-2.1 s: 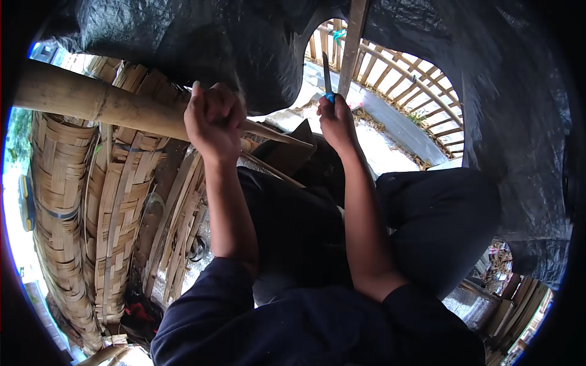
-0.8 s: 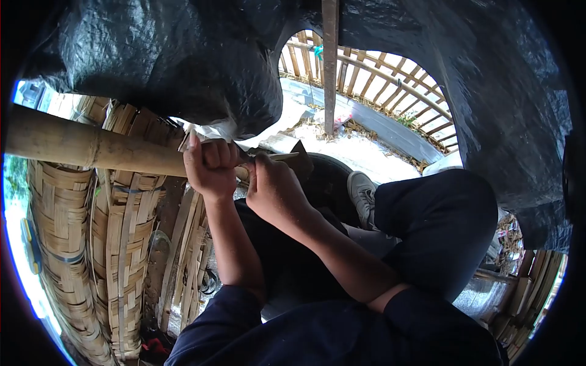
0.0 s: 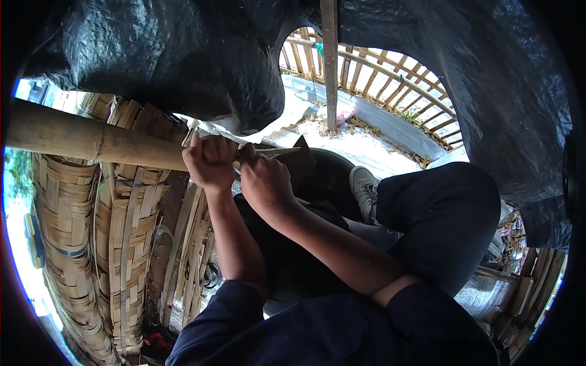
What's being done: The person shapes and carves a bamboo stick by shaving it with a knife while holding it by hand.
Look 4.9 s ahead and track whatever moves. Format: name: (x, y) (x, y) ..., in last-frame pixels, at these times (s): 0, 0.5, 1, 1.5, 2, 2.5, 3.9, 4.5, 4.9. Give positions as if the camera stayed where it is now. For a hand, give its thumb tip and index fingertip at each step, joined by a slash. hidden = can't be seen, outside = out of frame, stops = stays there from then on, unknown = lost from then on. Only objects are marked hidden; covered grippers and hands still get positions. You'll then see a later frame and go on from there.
knife with blue handle: (239, 152) (251, 157) (256, 157) (248, 152) (261, 155) (255, 151) (274, 152) (241, 152) (250, 153)
thin bamboo stick: (258, 153) (248, 161) (249, 162) (243, 161) (249, 162) (244, 158) (241, 156) (235, 152) (241, 148)
left hand: (188, 139)/(205, 164) (206, 133)/(220, 163) (207, 138)/(223, 167) (191, 135)/(208, 163) (209, 137)/(220, 167) (195, 140)/(211, 166) (189, 138)/(208, 161) (178, 139)/(197, 158) (187, 136)/(205, 160)
right hand: (249, 163)/(251, 160) (262, 170)/(263, 166) (270, 181)/(269, 173) (265, 177)/(266, 166) (269, 178)/(271, 170) (265, 176)/(267, 169) (279, 164)/(279, 161) (252, 170)/(253, 165) (259, 173)/(262, 173)

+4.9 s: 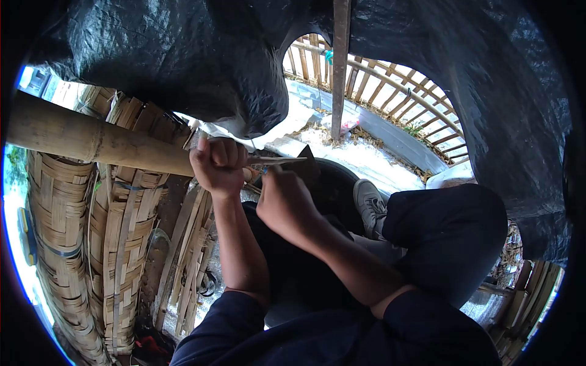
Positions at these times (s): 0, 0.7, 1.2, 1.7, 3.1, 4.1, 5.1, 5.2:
knife with blue handle: (262, 165) (265, 161) (264, 165) (272, 172) (271, 163) (255, 162) stops
left hand: (196, 144)/(215, 171) (216, 151)/(228, 176) (204, 147)/(219, 171) (205, 146)/(219, 173) (201, 142)/(219, 171) (185, 141)/(203, 166) (188, 149)/(205, 168) (187, 148)/(204, 169)
right hand: (270, 187)/(273, 187) (276, 182)/(277, 177) (276, 190)/(277, 184) (280, 190)/(282, 186) (273, 179)/(278, 177) (264, 180)/(265, 175) stops

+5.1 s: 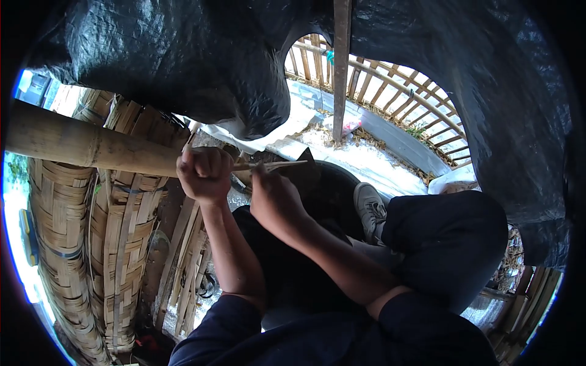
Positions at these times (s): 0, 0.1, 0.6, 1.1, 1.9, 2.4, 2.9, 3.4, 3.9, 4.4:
knife with blue handle: (251, 167) (252, 168) (255, 172) (260, 171) (253, 168) (255, 174) (257, 169) (263, 169) (271, 173) (284, 170)
left hand: (181, 158)/(199, 176) (180, 156)/(198, 177) (190, 154)/(204, 181) (183, 157)/(199, 182) (182, 155)/(200, 179) (184, 151)/(201, 177) (173, 152)/(193, 177) (189, 155)/(207, 182) (193, 151)/(210, 179) (191, 150)/(208, 176)
right hand: (261, 188)/(262, 179) (262, 188)/(263, 178) (262, 187)/(265, 180) (264, 185)/(267, 178) (264, 192)/(267, 186) (265, 191)/(268, 186) (266, 185)/(268, 181) (269, 185)/(274, 183) (279, 191)/(281, 187) (293, 186)/(296, 186)

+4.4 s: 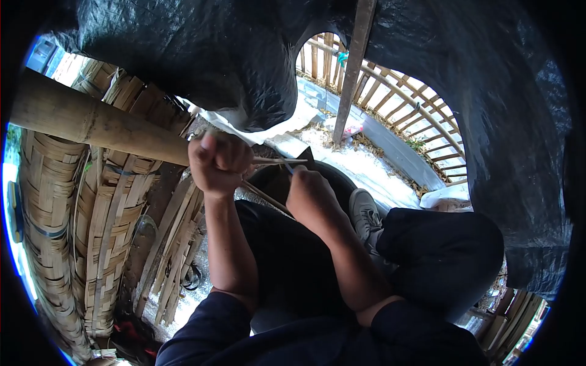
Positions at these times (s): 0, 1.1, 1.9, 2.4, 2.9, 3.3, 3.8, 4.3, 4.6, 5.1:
knife with blue handle: (289, 168) (262, 163) (282, 167) (265, 159) (286, 162) (292, 165) (296, 166) (300, 169) (293, 166) (320, 165)
thin bamboo stick: (260, 160) (252, 154) (253, 155) (259, 153) (260, 156) (255, 158) (260, 155) (259, 152) (248, 154) (263, 142)
left hand: (200, 138)/(213, 168) (176, 131)/(191, 158) (179, 132)/(197, 158) (189, 131)/(204, 159) (185, 133)/(199, 163) (177, 138)/(194, 164) (183, 134)/(200, 160) (183, 124)/(199, 155) (169, 131)/(186, 158) (194, 123)/(212, 139)
right hand: (297, 187)/(301, 187) (264, 173)/(268, 175) (285, 173)/(287, 173) (272, 176)/(272, 171) (290, 172)/(289, 169) (290, 168)/(293, 170) (297, 166)/(299, 170) (298, 170)/(300, 173) (294, 170)/(296, 171) (319, 168)/(321, 174)

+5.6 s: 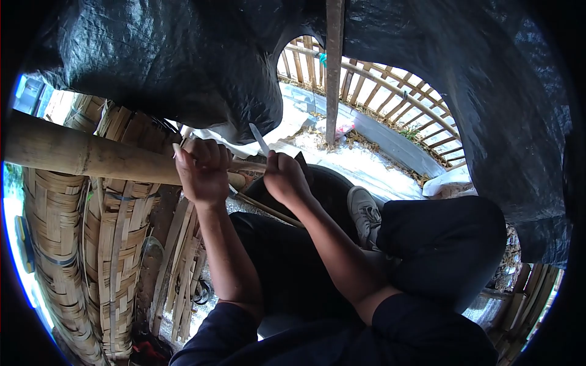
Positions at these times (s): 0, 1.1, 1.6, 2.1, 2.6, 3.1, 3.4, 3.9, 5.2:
knife with blue handle: (266, 149) (239, 155) (266, 148) (248, 153) (223, 155) (208, 161) (228, 139) (257, 144) (268, 178)
thin bamboo stick: (240, 166) (235, 165) (250, 160) (230, 168) (198, 167) (188, 168) (206, 168) (235, 182) (238, 176)
left hand: (169, 150)/(200, 168) (180, 149)/(200, 171) (194, 151)/(232, 158) (182, 157)/(216, 165) (155, 167)/(183, 168) (144, 178)/(173, 178) (166, 164)/(200, 168) (174, 185)/(213, 182) (179, 191)/(207, 198)
right hand: (273, 151)/(275, 169) (248, 168)/(249, 174) (274, 157)/(278, 166) (256, 163)/(260, 171) (230, 159)/(239, 169) (212, 165)/(224, 173) (242, 156)/(258, 153) (266, 153)/(270, 156) (270, 182)/(275, 181)

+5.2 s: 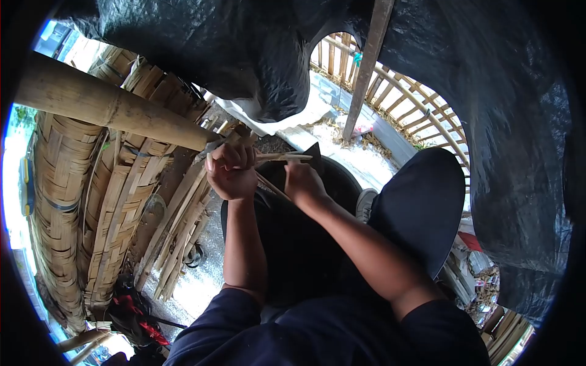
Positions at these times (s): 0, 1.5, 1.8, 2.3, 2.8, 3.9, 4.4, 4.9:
knife with blue handle: (287, 162) (264, 150) (257, 158) (255, 164) (269, 159) (272, 162) stops
left hand: (209, 160)/(231, 170) (200, 142)/(227, 156) (182, 152)/(210, 159) (181, 163)/(210, 167) (189, 156)/(216, 160) (182, 156)/(210, 162) (186, 154)/(213, 162) (186, 153)/(213, 161)
right hand: (287, 166)/(291, 167) (276, 169)/(280, 167) (267, 170)/(269, 168) (265, 176)/(264, 172) (278, 166)/(280, 161) (278, 176)/(278, 170) (282, 173)/(284, 163) (280, 170)/(281, 167)

